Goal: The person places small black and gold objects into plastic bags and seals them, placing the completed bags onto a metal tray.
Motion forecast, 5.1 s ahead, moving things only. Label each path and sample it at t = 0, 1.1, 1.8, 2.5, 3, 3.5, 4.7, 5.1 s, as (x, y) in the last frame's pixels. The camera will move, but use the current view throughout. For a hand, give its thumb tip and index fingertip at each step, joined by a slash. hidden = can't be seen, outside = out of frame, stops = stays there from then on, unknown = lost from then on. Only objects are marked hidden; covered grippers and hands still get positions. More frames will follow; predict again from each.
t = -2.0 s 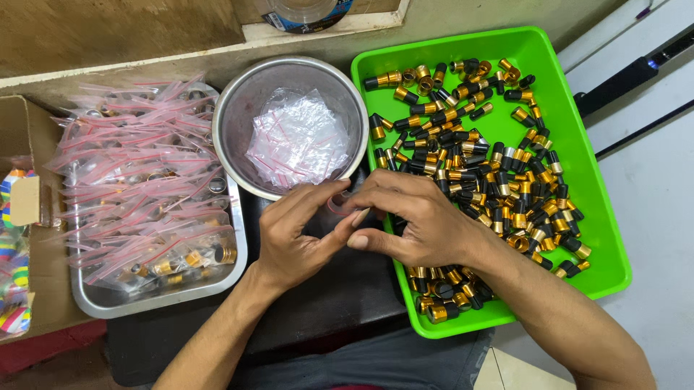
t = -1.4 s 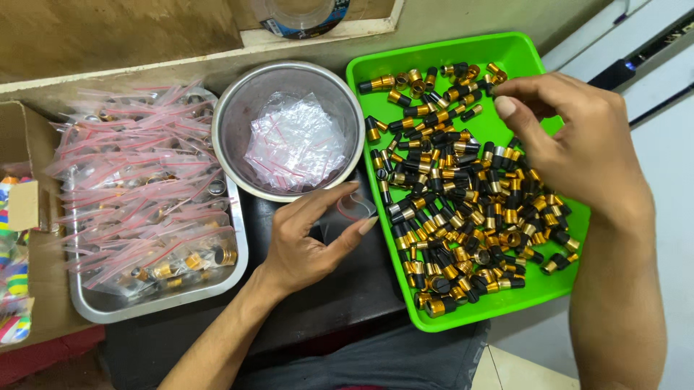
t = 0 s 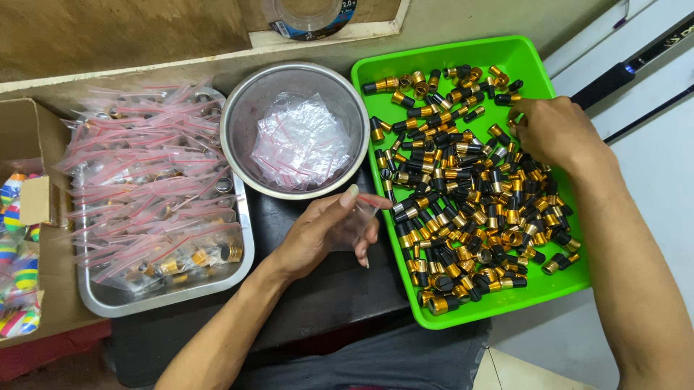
small clear zip bag: (354, 222) (348, 216) (347, 213) (351, 215) (353, 218) (362, 226) (359, 203) (362, 201)
black and gold cap: hidden hidden hidden hidden hidden (393, 190) hidden (358, 214)
left hand: (352, 199)/(393, 213) (341, 196)/(386, 202) (342, 194)/(384, 199) (345, 199)/(388, 203) (348, 200)/(390, 204) (360, 210)/(396, 218) (376, 217)/(374, 197) (358, 201)/(362, 197)
right hand: (524, 130)/(514, 125) (469, 145)/(471, 123) (484, 211)/(481, 190) (486, 233)/(487, 214) (515, 228)/(511, 205) (396, 209)/(386, 181) (383, 209)/(380, 205) (384, 203)/(380, 195)

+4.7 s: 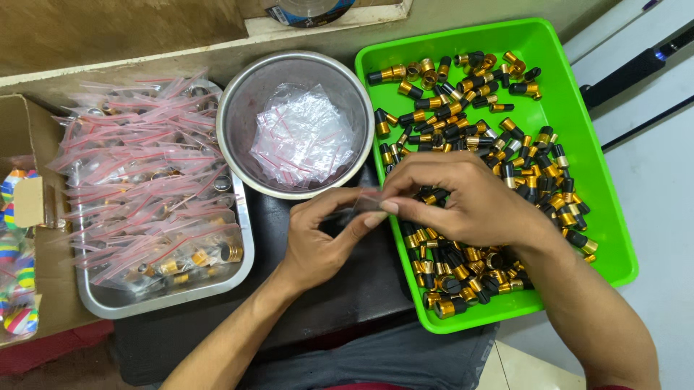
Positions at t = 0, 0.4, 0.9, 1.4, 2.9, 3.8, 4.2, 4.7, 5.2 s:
small clear zip bag: (360, 206) (363, 204) (365, 206) (369, 212) (365, 203) (361, 178) (204, 241) (173, 266) (168, 259)
black and gold cap: hidden (359, 217) (358, 217) (369, 220) (365, 213) (355, 192) (205, 253) (183, 277) (176, 268)
left hand: (378, 220)/(376, 198) (359, 203)/(364, 198) (358, 201)/(360, 196) (361, 206)/(374, 198) (378, 228)/(361, 193) (404, 297)/(363, 282) (421, 291)/(402, 268) (445, 264)/(451, 242) (423, 259)/(420, 244)
right hand: (385, 214)/(382, 208) (387, 207)/(382, 196) (387, 200)/(380, 201) (373, 211)/(369, 206) (392, 197)/(377, 194) (361, 177)/(356, 174) (189, 256)/(183, 245) (164, 267)/(153, 256) (180, 325)/(177, 287)

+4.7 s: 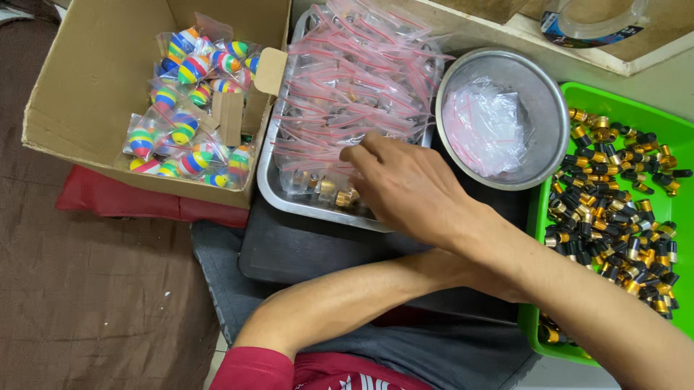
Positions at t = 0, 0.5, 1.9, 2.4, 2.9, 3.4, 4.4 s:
small clear zip bag: (342, 186) (325, 177) (337, 186) stops
black and gold cap: (345, 199) (326, 188) (334, 197) stops
small clear zip bag: hidden hidden hidden hidden (567, 91) (547, 181) (552, 210)
left hand: (538, 296)/(548, 280) (536, 283)/(536, 269) (567, 238)/(539, 240) (565, 230)/(539, 236) (556, 208)/(540, 217) (557, 187)/(554, 189) (557, 205)/(550, 217)
right hand: (356, 184)/(357, 170) (325, 240)/(334, 206) (519, 119)/(508, 104) (496, 120)/(495, 113) (571, 131)/(584, 86) (538, 226)/(534, 207) (575, 206)/(561, 217)

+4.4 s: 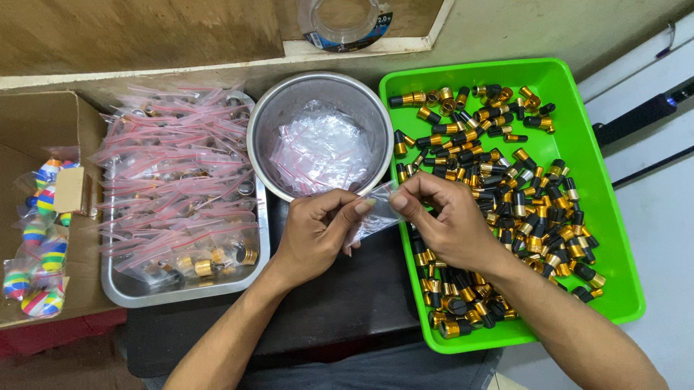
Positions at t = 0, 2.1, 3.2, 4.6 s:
small clear zip bag: (374, 212) (370, 197) (387, 198) (389, 222)
left hand: (367, 209)/(372, 221) (345, 204)/(356, 196) (370, 214)/(365, 194) (399, 247)/(399, 214)
right hand: (395, 200)/(393, 214) outside (389, 227)/(379, 205) (445, 116)/(436, 111)

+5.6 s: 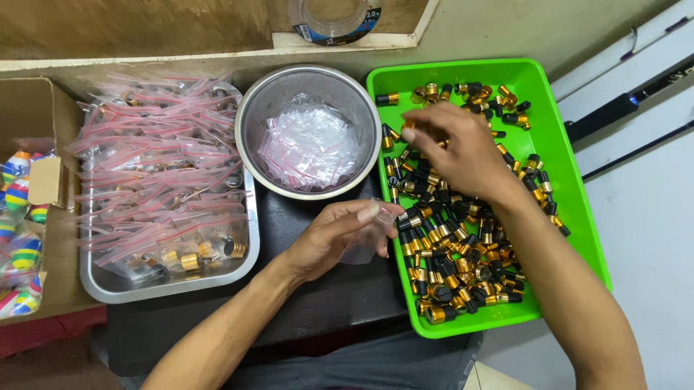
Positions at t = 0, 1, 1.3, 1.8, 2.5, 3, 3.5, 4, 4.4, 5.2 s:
small clear zip bag: (369, 233) (361, 210) (370, 195) (366, 202) (364, 200) (362, 205) (369, 212) (363, 214) (364, 217) (390, 161)
black and gold cap: (410, 126) (355, 221) (366, 205) (363, 216) (356, 216) (358, 218) (368, 224) (356, 232) (355, 235) (372, 175)
left hand: (371, 214)/(400, 213) (351, 196)/(388, 201) (392, 215)/(392, 201) (390, 219)/(388, 196) (361, 196)/(362, 189) (361, 197)/(362, 193) (367, 203)/(376, 198) (352, 197)/(362, 195) (350, 197)/(361, 191) (393, 252)/(371, 253)
right hand: (411, 139)/(406, 124) (376, 213)/(371, 205) (391, 195)/(383, 195) (386, 192)/(379, 191) (390, 195)/(383, 189) (381, 199)/(377, 197) (377, 205)/(372, 205) (383, 201)/(385, 208) (381, 205)/(380, 207) (388, 168)/(388, 165)

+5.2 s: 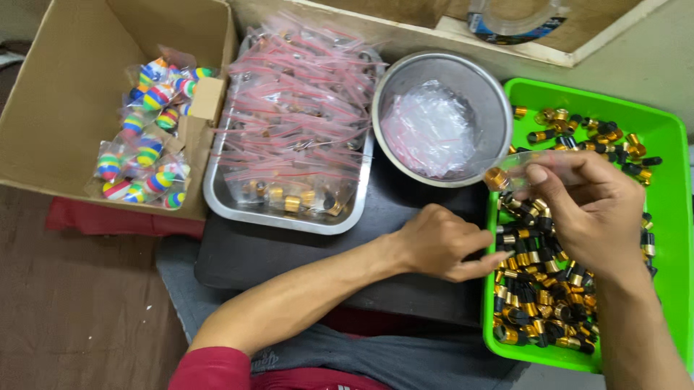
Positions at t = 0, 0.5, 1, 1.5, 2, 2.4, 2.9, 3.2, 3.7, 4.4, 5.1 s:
small clear zip bag: (518, 171) (339, 195) (315, 195) (298, 191) (312, 199) stops
black and gold cap: (497, 179) (336, 205) (315, 205) (295, 201) (311, 210) stops
small clear zip bag: hidden hidden hidden hidden hidden hidden hidden hidden (453, 99) (489, 99) (498, 153)
left hand: (504, 259)/(473, 253) (487, 247)/(494, 215) (491, 247)/(482, 229) (500, 260)/(478, 251) (499, 255)/(470, 249) (501, 256)/(471, 250) (500, 254)/(471, 251) (501, 253)/(470, 250) (501, 253)/(471, 250) (496, 216)/(502, 205) (487, 190)/(491, 152)
right hand: (532, 176)/(531, 173) (348, 199)/(338, 190) (306, 220)/(317, 209) (268, 257)/(289, 216) (417, 110)/(414, 93) (401, 145)/(395, 116) (460, 95)/(452, 86) (433, 122)/(436, 108) (457, 105)/(451, 88) (512, 125)/(515, 119) (516, 200)/(517, 197)

